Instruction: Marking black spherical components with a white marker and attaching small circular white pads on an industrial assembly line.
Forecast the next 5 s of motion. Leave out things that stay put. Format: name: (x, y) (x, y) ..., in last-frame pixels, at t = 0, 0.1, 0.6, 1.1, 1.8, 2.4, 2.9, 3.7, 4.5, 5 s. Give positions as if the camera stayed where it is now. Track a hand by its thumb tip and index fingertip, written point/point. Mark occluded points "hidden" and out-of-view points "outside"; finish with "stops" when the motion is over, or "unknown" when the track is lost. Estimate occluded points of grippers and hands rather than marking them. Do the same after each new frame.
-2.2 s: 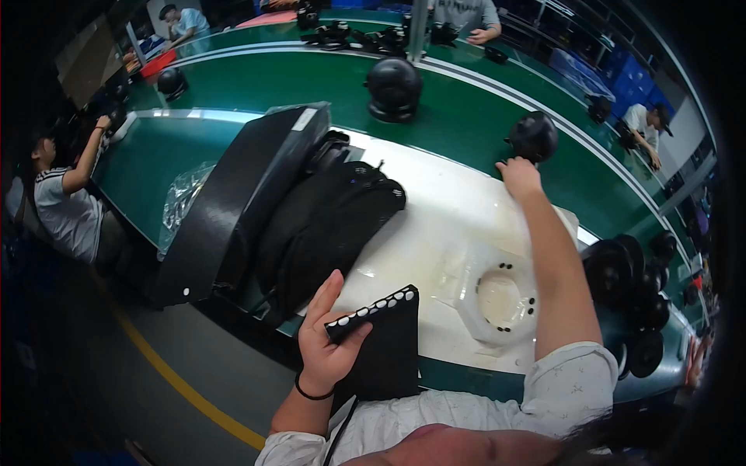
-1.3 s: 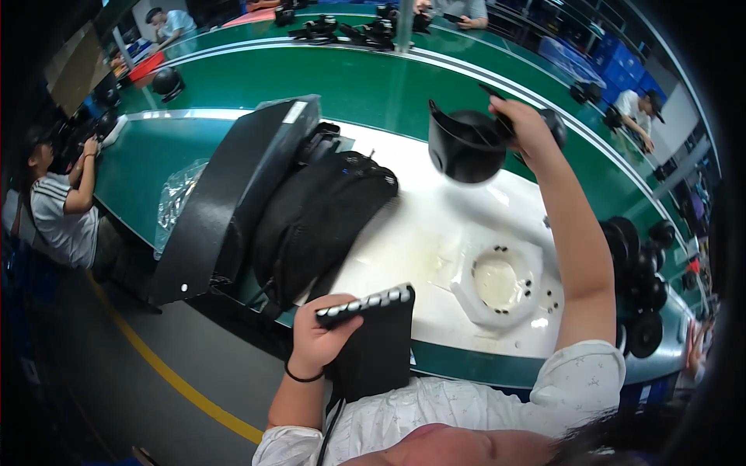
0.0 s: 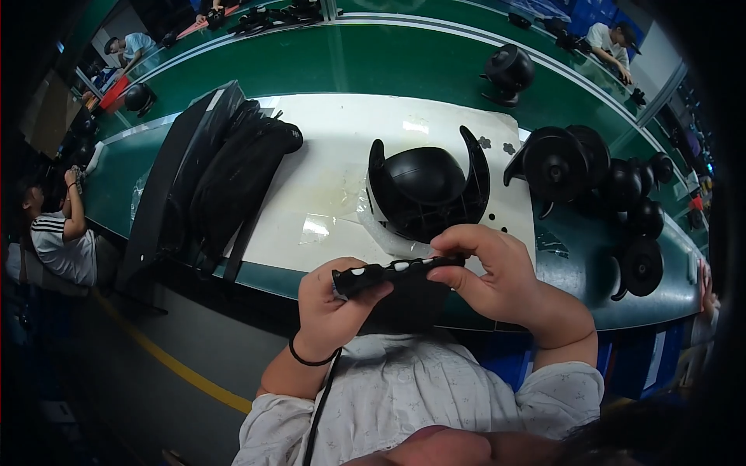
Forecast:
black sheet of round adhesive pads: (399, 294) (395, 295) (400, 287) (413, 297) (421, 293) (422, 292) (421, 293) (420, 293) (424, 290) (413, 294)
left hand: (391, 288)/(378, 278) (388, 286)/(376, 278) (390, 281)/(382, 273) (400, 283)/(396, 270) (407, 271)/(419, 257) (409, 268)/(415, 255) (407, 265)/(414, 254) (408, 260)/(411, 255) (410, 264)/(414, 250) (406, 272)/(410, 257)
right hand: (437, 276)/(440, 249) (439, 279)/(441, 257) (440, 297)/(427, 295) (468, 227)/(488, 160) (462, 218)/(466, 149) (466, 244)/(473, 197) (489, 241)/(495, 212) (490, 202)/(490, 194) (479, 245)/(489, 205) (432, 290)/(422, 282)

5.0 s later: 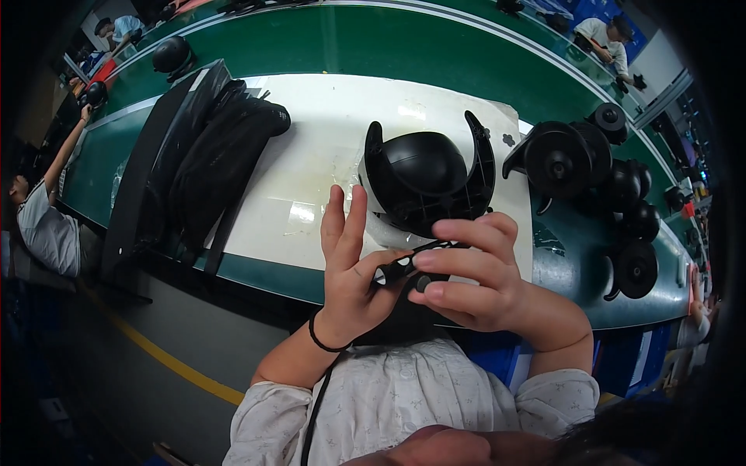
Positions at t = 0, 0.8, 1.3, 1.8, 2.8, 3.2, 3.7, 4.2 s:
black sheet of round adhesive pads: (408, 294) (395, 294) (412, 291) (411, 289) (412, 291) (412, 290) (354, 272) (263, 249)
black spherical component with crescent base: (425, 181) (425, 181) (420, 178) (421, 178) (429, 193) (427, 193) (455, 65) (504, 60)
left hand: (400, 267)/(405, 252) (402, 264)/(403, 255) (406, 265)/(409, 247) (404, 267)/(408, 246) (406, 263)/(404, 247) (407, 261)/(404, 247) (341, 259)/(328, 248) (252, 235)/(242, 222)
right hand: (429, 291)/(421, 283) (427, 263)/(427, 234) (422, 216)/(413, 148) (406, 154)/(393, 78) (490, 132)/(489, 140) (496, 149)/(491, 129) (472, 28)/(473, 35) (348, 66)/(345, 63)

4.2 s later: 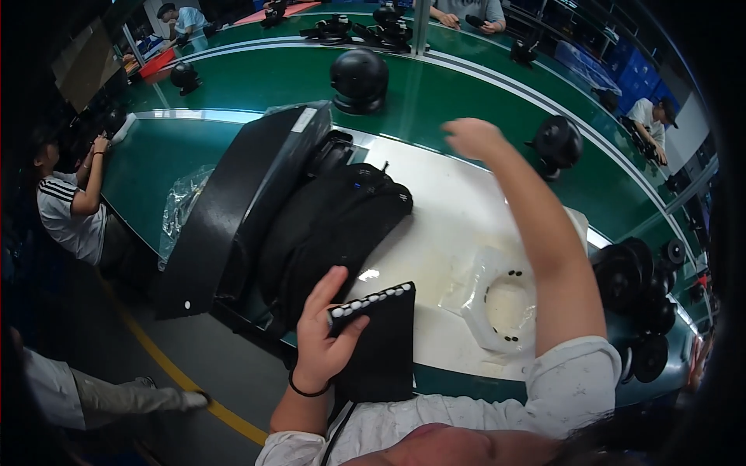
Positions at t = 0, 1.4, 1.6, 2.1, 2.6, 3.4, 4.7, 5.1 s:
black sheet of round adhesive pads: (378, 338) (490, 389) (508, 402) (505, 394) (505, 394) (509, 400) (507, 386) (508, 387)
black spherical component with crescent base: (359, 79) (359, 79) (359, 79) (359, 79) (359, 79) (359, 79) (525, 293) (527, 296)
left hand: (365, 321)/(357, 306) (482, 385)/(477, 367) (497, 389)/(494, 373) (488, 382)/(483, 376) (487, 377)/(484, 373) (499, 384)/(495, 381) (510, 366)/(515, 358) (502, 361)/(511, 357)
right hand: (455, 142)/(450, 137) (550, 378)/(589, 351) (532, 387)/(547, 375) (552, 378)/(561, 368) (546, 382)/(553, 383) (530, 401)/(551, 412) (570, 355)/(604, 327) (563, 358)/(589, 342)

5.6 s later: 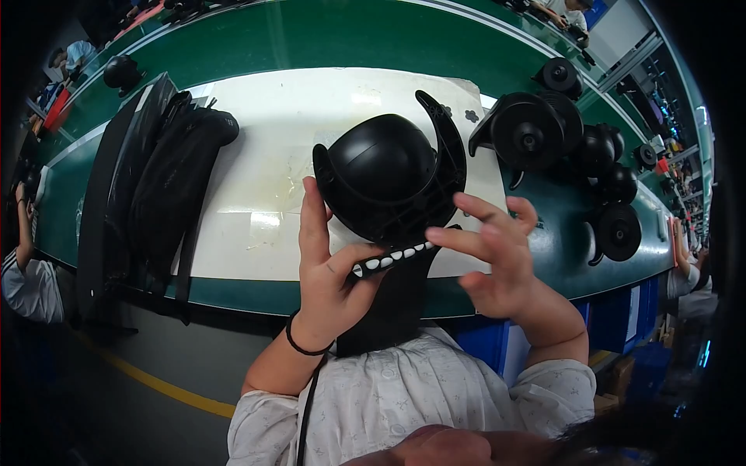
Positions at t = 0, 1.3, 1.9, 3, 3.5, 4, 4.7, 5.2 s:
black sheet of round adhesive pads: (390, 294) (395, 288) (393, 297) (395, 293) (401, 286) (393, 287) (398, 282) (405, 277)
left hand: (379, 259)/(380, 249) (385, 254)/(375, 245) (384, 285)/(368, 270) (391, 280)/(377, 274) (397, 278)/(375, 273) (399, 271)/(384, 254) (400, 270)/(378, 257) (395, 269)/(373, 262)
right hand: (460, 269)/(464, 217) (466, 165)/(462, 159) (426, 285)/(425, 253) (424, 292)/(427, 277) (428, 264)/(460, 212) (425, 253)/(400, 255) (371, 167)/(342, 91) (446, 104)/(439, 99)

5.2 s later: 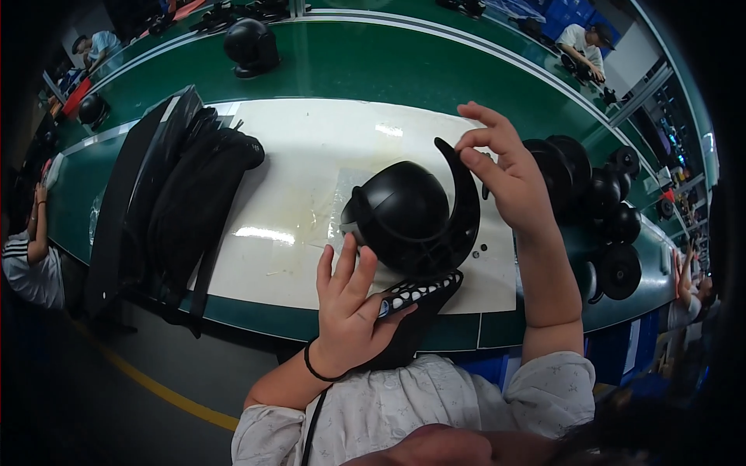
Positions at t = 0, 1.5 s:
black sheet of round adhesive pads: (415, 312) (261, 296)
black spherical component with crescent base: (410, 214) (440, 58)
left hand: (406, 304)/(386, 297) (253, 281)/(240, 261)
right hand: (466, 156)/(460, 149) (362, 84)/(365, 85)

